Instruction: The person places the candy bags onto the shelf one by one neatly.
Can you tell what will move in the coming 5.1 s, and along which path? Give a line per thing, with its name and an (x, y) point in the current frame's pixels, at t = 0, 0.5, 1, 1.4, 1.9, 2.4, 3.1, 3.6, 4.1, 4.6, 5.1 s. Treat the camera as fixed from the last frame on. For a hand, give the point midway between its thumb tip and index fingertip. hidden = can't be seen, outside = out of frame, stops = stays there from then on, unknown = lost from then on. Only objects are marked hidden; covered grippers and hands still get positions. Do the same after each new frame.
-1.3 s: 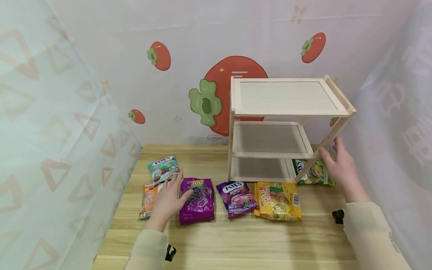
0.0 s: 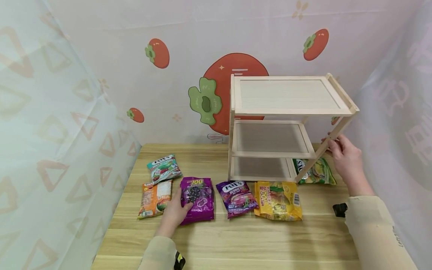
purple grape gummy bag: (197, 200) (197, 199) (197, 200) (197, 200) (197, 200) (198, 199) (199, 198) (199, 196) (199, 191) (197, 182) (196, 172)
left hand: (181, 195) (180, 198) (183, 202) (181, 206) (180, 207) (181, 204) (183, 200) (183, 199) (183, 193) (180, 185) (177, 176)

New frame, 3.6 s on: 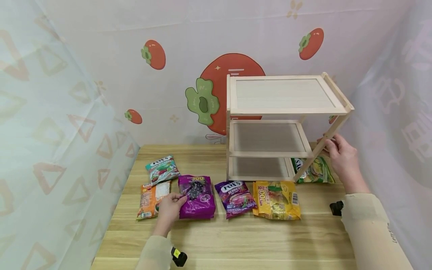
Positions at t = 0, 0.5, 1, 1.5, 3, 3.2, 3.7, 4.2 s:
purple grape gummy bag: (196, 197) (196, 191) (195, 182) (193, 172) (193, 153) (194, 150) (194, 142) (195, 132)
left hand: (182, 199) (181, 194) (178, 186) (174, 177) (172, 158) (171, 155) (169, 149) (169, 141)

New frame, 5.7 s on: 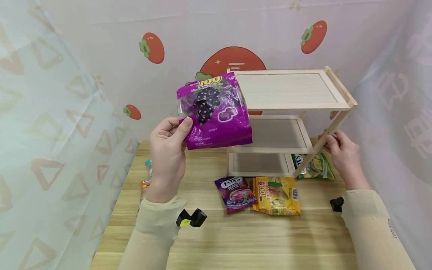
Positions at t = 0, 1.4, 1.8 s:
purple grape gummy bag: (215, 112) (245, 99) (247, 98)
left hand: (185, 121) (217, 99) (218, 95)

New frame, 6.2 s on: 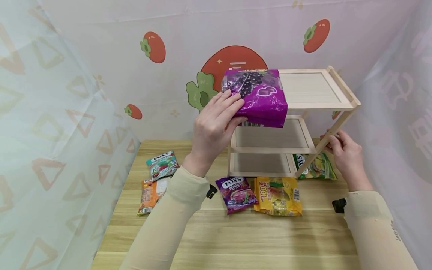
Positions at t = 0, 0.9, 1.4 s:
left hand: (242, 107) (247, 97) (245, 94)

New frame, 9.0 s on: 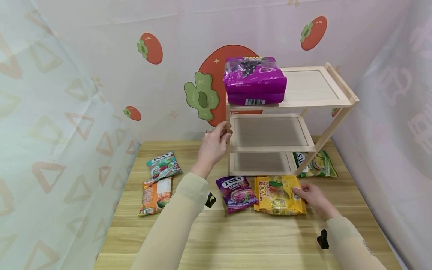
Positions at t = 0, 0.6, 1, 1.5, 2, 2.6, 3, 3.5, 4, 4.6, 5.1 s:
yellow mango gummy bag: (279, 195) (280, 193) (283, 190) (280, 191) (275, 192) (271, 195) (269, 196) (267, 197) (264, 199) (262, 200) (269, 197)
right hand: (293, 191) (292, 186) (295, 179) (285, 178) (273, 185) (265, 188) (263, 182) (260, 186) (256, 189) (254, 201) (259, 204)

